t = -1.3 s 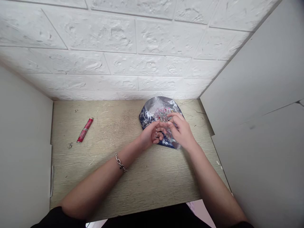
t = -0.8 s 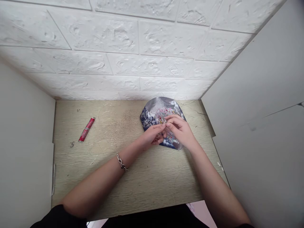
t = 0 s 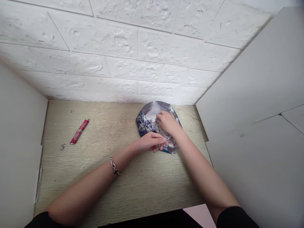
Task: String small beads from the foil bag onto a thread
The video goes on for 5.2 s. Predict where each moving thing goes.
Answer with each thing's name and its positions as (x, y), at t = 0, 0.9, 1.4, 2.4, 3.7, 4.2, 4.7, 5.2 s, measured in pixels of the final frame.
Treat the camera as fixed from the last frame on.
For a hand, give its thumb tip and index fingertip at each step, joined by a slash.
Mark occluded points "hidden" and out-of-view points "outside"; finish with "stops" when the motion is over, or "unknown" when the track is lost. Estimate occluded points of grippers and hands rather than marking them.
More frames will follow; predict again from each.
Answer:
thin beading thread: (166, 139) (167, 141) (166, 138) (167, 145) (162, 134) (165, 142) stops
left hand: (168, 140)/(167, 147) (169, 141)/(169, 147) (167, 139)/(168, 145) (164, 150)/(164, 152) (160, 138)/(161, 141) (163, 145)/(162, 147) stops
right hand: (159, 119)/(157, 120) (163, 123)/(162, 120) (162, 124)/(158, 125) (163, 127)/(160, 127) (169, 112)/(167, 117) (160, 120)/(165, 126) (162, 129)/(158, 131) (160, 130)/(157, 131)

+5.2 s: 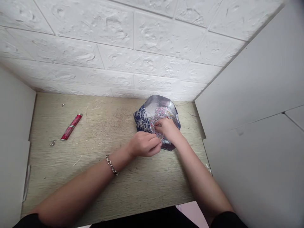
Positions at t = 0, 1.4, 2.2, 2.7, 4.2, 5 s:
thin beading thread: (161, 139) (159, 133) stops
left hand: (160, 143)/(158, 145) (157, 138)/(156, 141) stops
right hand: (157, 127)/(154, 128) (168, 114)/(166, 115) (156, 125)/(151, 124) (159, 120)/(158, 120) (168, 130)/(164, 131) (162, 124)/(159, 124)

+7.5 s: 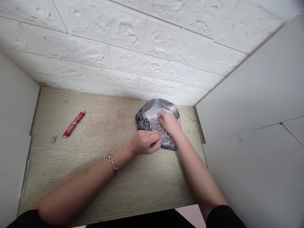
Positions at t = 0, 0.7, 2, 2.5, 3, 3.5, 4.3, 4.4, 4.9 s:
thin beading thread: (162, 134) (166, 129) (162, 126) stops
small beads: (160, 118) (168, 117) (164, 125) (162, 126) (161, 127) stops
left hand: (160, 139)/(157, 143) (162, 133)/(166, 135) (162, 127)/(159, 135) (160, 130)/(154, 135) (158, 131)/(152, 135) (158, 131)/(153, 136) (162, 129)/(153, 136) (162, 128)/(153, 137) (162, 126)/(155, 136)
right hand: (161, 118)/(159, 119) (168, 116)/(168, 119) (165, 125)/(165, 127) (163, 127)/(163, 128) (162, 127)/(162, 128) (161, 127)/(162, 128) (160, 130)/(162, 131) stops

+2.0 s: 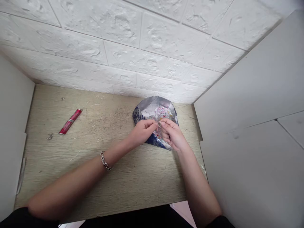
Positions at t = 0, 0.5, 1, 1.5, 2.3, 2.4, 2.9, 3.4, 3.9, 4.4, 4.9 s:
left hand: (158, 124)/(156, 132) (157, 127)/(150, 133) (155, 128)/(149, 133) (155, 128)/(150, 134) (158, 126)/(150, 134) (159, 126)/(150, 134) (159, 124)/(152, 133) (158, 123)/(152, 131) (159, 122)/(156, 127) stops
right hand: (162, 122)/(162, 125) (159, 124)/(159, 125) (158, 124)/(159, 125) (158, 125)/(159, 126) (157, 127)/(159, 128) (157, 127)/(159, 129) (157, 127)/(158, 129) (164, 120)/(165, 128) (162, 124)/(161, 124) (160, 124)/(159, 123) (159, 125)/(158, 124)

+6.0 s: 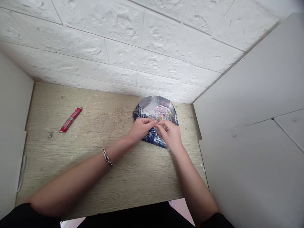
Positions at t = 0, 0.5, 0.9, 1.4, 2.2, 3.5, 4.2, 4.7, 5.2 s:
small beads: (157, 124) (156, 123) (157, 122) (162, 125) (167, 120) (159, 126) (164, 121) (164, 121) (162, 123)
left hand: (158, 121)/(155, 127) (156, 120)/(153, 126) (157, 121)/(159, 123) (158, 124)/(158, 128) (160, 126)/(156, 123) (159, 123)/(160, 116) (161, 125)/(157, 129) (162, 126)/(157, 130) (162, 126)/(154, 130)
right hand: (157, 125)/(156, 127) (157, 127)/(158, 128) (157, 127)/(158, 128) (165, 126)/(164, 121) (169, 117)/(169, 120) (156, 125)/(155, 126) (165, 119)/(162, 122) (165, 118)/(161, 121) (163, 119)/(158, 123)

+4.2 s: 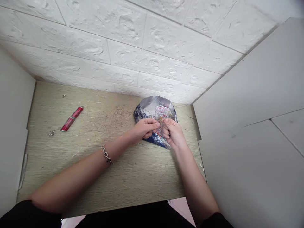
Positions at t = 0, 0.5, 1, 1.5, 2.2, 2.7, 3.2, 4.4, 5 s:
right hand: (165, 118)/(163, 122) (165, 118)/(161, 121) (163, 119)/(158, 123) (162, 119)/(158, 123) (163, 120)/(158, 123) (162, 120)/(157, 123) (160, 121)/(157, 123) (161, 122)/(160, 124) (162, 125)/(165, 118)

